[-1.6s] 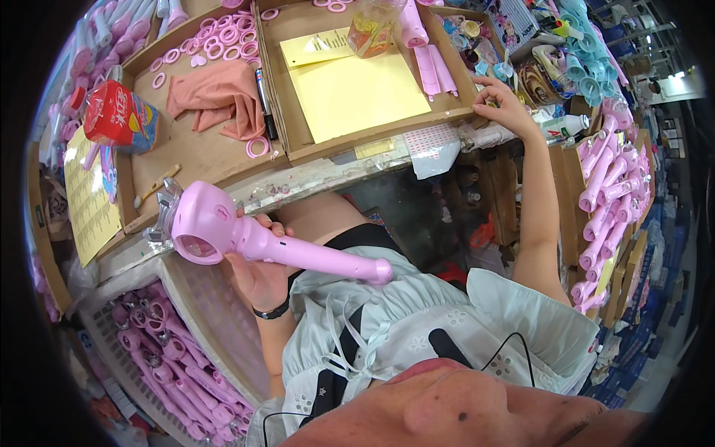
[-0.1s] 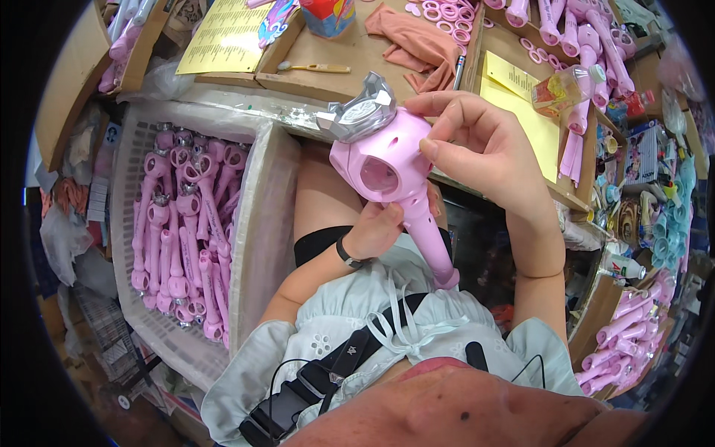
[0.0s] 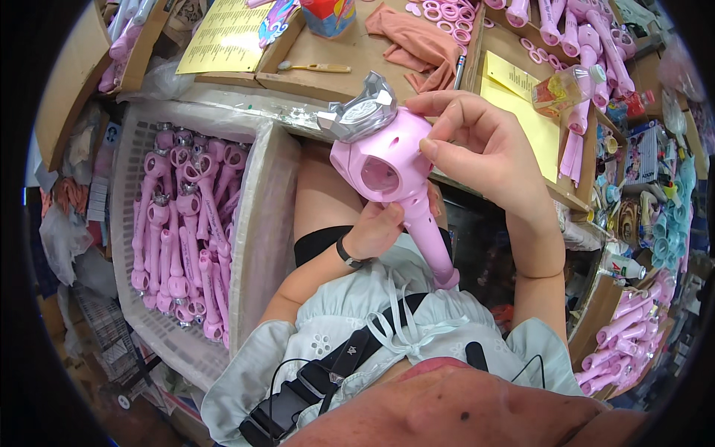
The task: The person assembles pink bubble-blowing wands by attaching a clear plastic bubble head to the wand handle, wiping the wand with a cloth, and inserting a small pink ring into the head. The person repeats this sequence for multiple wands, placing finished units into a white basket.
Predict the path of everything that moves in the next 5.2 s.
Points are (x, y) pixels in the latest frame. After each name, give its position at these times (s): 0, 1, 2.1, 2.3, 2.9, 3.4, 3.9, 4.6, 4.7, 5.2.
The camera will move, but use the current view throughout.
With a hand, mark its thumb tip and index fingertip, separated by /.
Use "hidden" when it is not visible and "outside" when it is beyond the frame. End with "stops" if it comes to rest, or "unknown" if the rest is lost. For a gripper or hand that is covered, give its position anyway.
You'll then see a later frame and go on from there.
pink bubble wand with silver crown: (407, 199) (403, 193) (652, 322) (656, 315) hidden hidden hidden hidden hidden hidden
pink bubble wand with silver crown: hidden hidden hidden hidden (205, 212) (205, 212) (210, 191) (342, 97) (379, 84) (377, 127)
salmon-orange cloth: (417, 45) (417, 45) (417, 45) (417, 45) (417, 45) (417, 45) (417, 45) (336, 138) (363, 133) (377, 105)
left hand: (391, 205)/(428, 179) (387, 198)/(417, 178) (421, 260)/(435, 237) (418, 248)/(425, 225) (439, 246)/(450, 194) (224, 258)/(226, 254) (225, 230)/(217, 229) (343, 217)/(331, 184) (370, 213)/(356, 181) (346, 253)/(369, 220)
right hand: (428, 147)/(434, 144) (455, 138)/(441, 129) (636, 316)/(636, 327) (642, 309)/(647, 324) (419, 179)/(407, 133) (311, 240)/(306, 234) (408, 107)/(412, 98) (335, 114)/(348, 92) (355, 120)/(376, 96) (419, 59)/(365, 58)

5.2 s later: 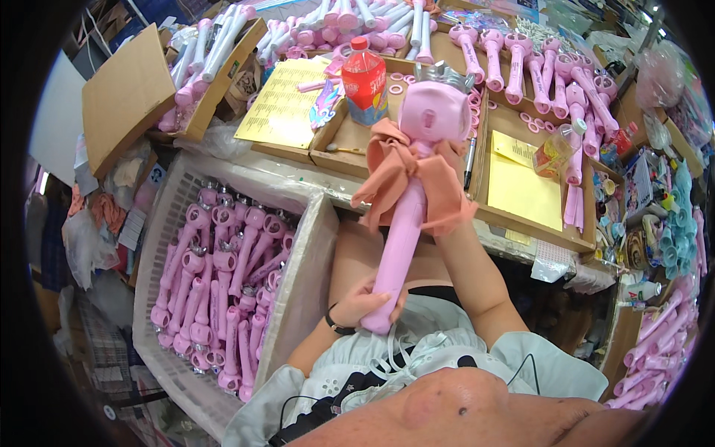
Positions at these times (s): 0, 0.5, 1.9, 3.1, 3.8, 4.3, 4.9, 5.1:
pink bubble wand with silver crown: (412, 196) (393, 174) (316, 214) (392, 235) (394, 265) (402, 268) (391, 272) (387, 270)
salmon-orange cloth: (411, 179) (376, 248) (419, 284) (433, 235) (452, 226) (452, 231) (447, 243) (445, 245)
left hand: (386, 298)/(405, 273) (369, 268)/(364, 244) (259, 203)/(297, 185) (398, 255)/(377, 223) (415, 283)/(400, 242) (422, 279)/(383, 235) (395, 270)/(403, 250) (405, 277)/(394, 243)
right hand: (442, 141)/(403, 142) (368, 232)/(373, 210) (404, 261)/(400, 253) (396, 225)/(401, 211) (450, 204)/(423, 189) (446, 216)/(428, 200) (419, 225)/(422, 210) (420, 220)/(418, 200)

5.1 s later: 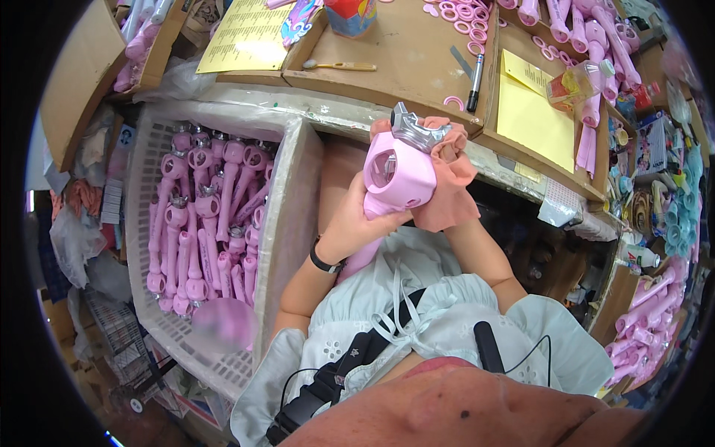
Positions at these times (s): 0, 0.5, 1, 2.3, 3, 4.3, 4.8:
pink bubble wand with silver crown: (381, 209) (383, 202) (378, 210) (355, 209) (388, 192) (414, 179) (399, 175)
salmon-orange cloth: (449, 179) (437, 194) (445, 189) (442, 150) (434, 55) stops
small wooden-handled brush: hidden hidden hidden hidden (526, 176) (489, 141) hidden
left hand: (403, 216)/(388, 175) (401, 205)/(360, 156) (389, 223)/(401, 190) (341, 212)/(384, 186) (367, 151)/(420, 172) (400, 140)/(439, 161) (379, 131)/(448, 160)
right hand: (421, 149)/(418, 124) (409, 177)/(422, 153) (411, 179)/(418, 152) (404, 145)/(414, 114) (515, 190)/(528, 176) (469, 142)/(481, 139) (512, 170)/(518, 164)

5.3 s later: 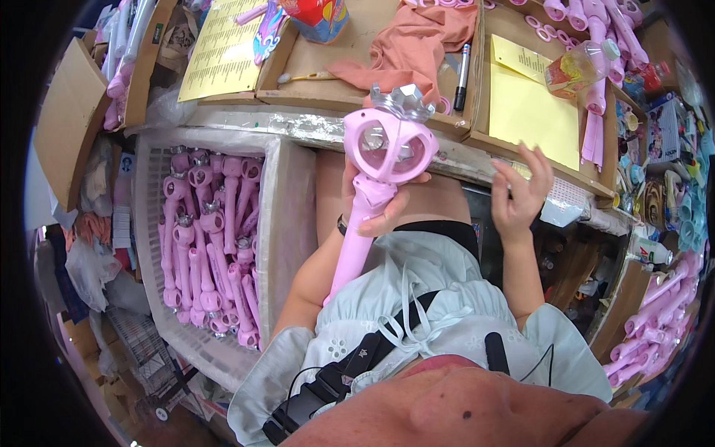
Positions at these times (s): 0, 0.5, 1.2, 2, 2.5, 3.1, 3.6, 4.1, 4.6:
pink bubble wand with silver crown: (371, 196) (368, 203) (357, 134) (355, 154) (364, 165) (370, 138) (353, 159) (329, 178) (305, 191)
left hand: (343, 156)/(426, 174) (384, 216)/(352, 148) (369, 160)/(355, 128) (372, 174)/(344, 130) (311, 134)/(275, 106) (284, 136)/(262, 115) (299, 139)/(264, 124) (254, 192)/(310, 134) (237, 201)/(291, 130)
right hand: (494, 175)/(496, 164) (414, 207)/(407, 177) (388, 225)/(395, 209) (396, 238)/(404, 216) (418, 260)/(411, 243) (407, 230)/(410, 201) (409, 223)/(417, 194) (394, 247)/(395, 220) (526, 126)/(529, 123)

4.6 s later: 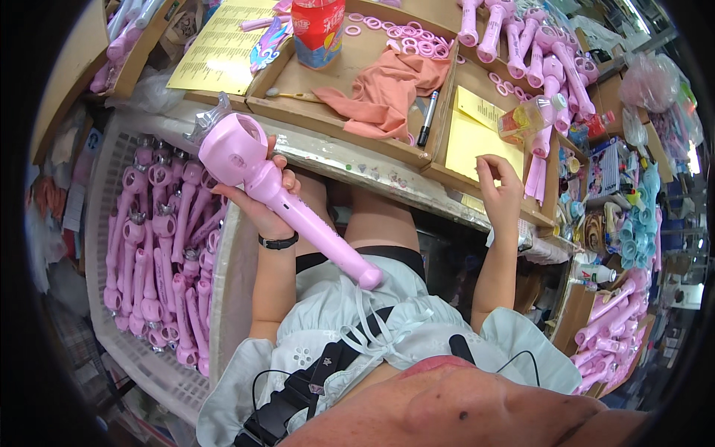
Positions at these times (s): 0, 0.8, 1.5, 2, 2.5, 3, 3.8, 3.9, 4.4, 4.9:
pink bubble wand with silver crown: (277, 198) (287, 204) (290, 204) (294, 199) (308, 191) (316, 197) (296, 216) (301, 220) (343, 223) (347, 230)
small metal blade tool: hidden hidden hidden (457, 183) (466, 164) (337, 185) (343, 202) (353, 203) hidden hidden
left hand: (211, 195)/(274, 138) (215, 189)/(278, 141) (221, 187)/(282, 143) (224, 182)/(284, 141) (239, 179)/(297, 146) (248, 184)/(300, 151) (343, 227)/(320, 189) (347, 224)/(323, 188) (355, 243)/(331, 197) (359, 238)/(342, 200)
right hand: (479, 161)/(481, 160) (455, 162)/(451, 167) (465, 174)/(452, 152) (458, 171)/(461, 181) (479, 173)/(473, 160) (351, 193)/(343, 183) (354, 210)/(350, 200) (359, 210)/(357, 200) (375, 197)/(365, 204) (382, 211)/(372, 216)

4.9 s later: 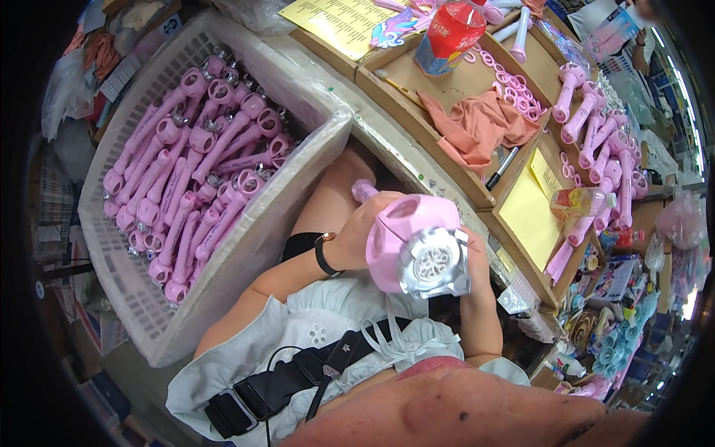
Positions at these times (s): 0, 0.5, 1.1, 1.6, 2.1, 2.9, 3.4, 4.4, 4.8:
pink bubble wand with silver crown: (400, 232) (406, 240) (411, 244) (402, 245) (367, 177) (380, 184) (372, 174) (380, 174) (382, 174)
small metal blade tool: hidden hidden hidden hidden (415, 260) (420, 258) (424, 219) (411, 175) (414, 175)
left hand: (406, 244)/(409, 204) (412, 252)/(418, 215) (415, 255)/(423, 219) (401, 260)/(420, 219) (314, 153)/(388, 127) (339, 153)/(403, 134) (316, 140)/(377, 115) (344, 165)/(384, 136) (355, 172)/(385, 139)
right hand: (441, 230)/(428, 231) (431, 248)/(428, 237) (433, 253)/(433, 243) (439, 249)/(440, 265) (381, 277)/(408, 262) (382, 275)/(409, 263) (425, 225)/(419, 226) (423, 197)/(425, 178) (428, 197)/(431, 180)

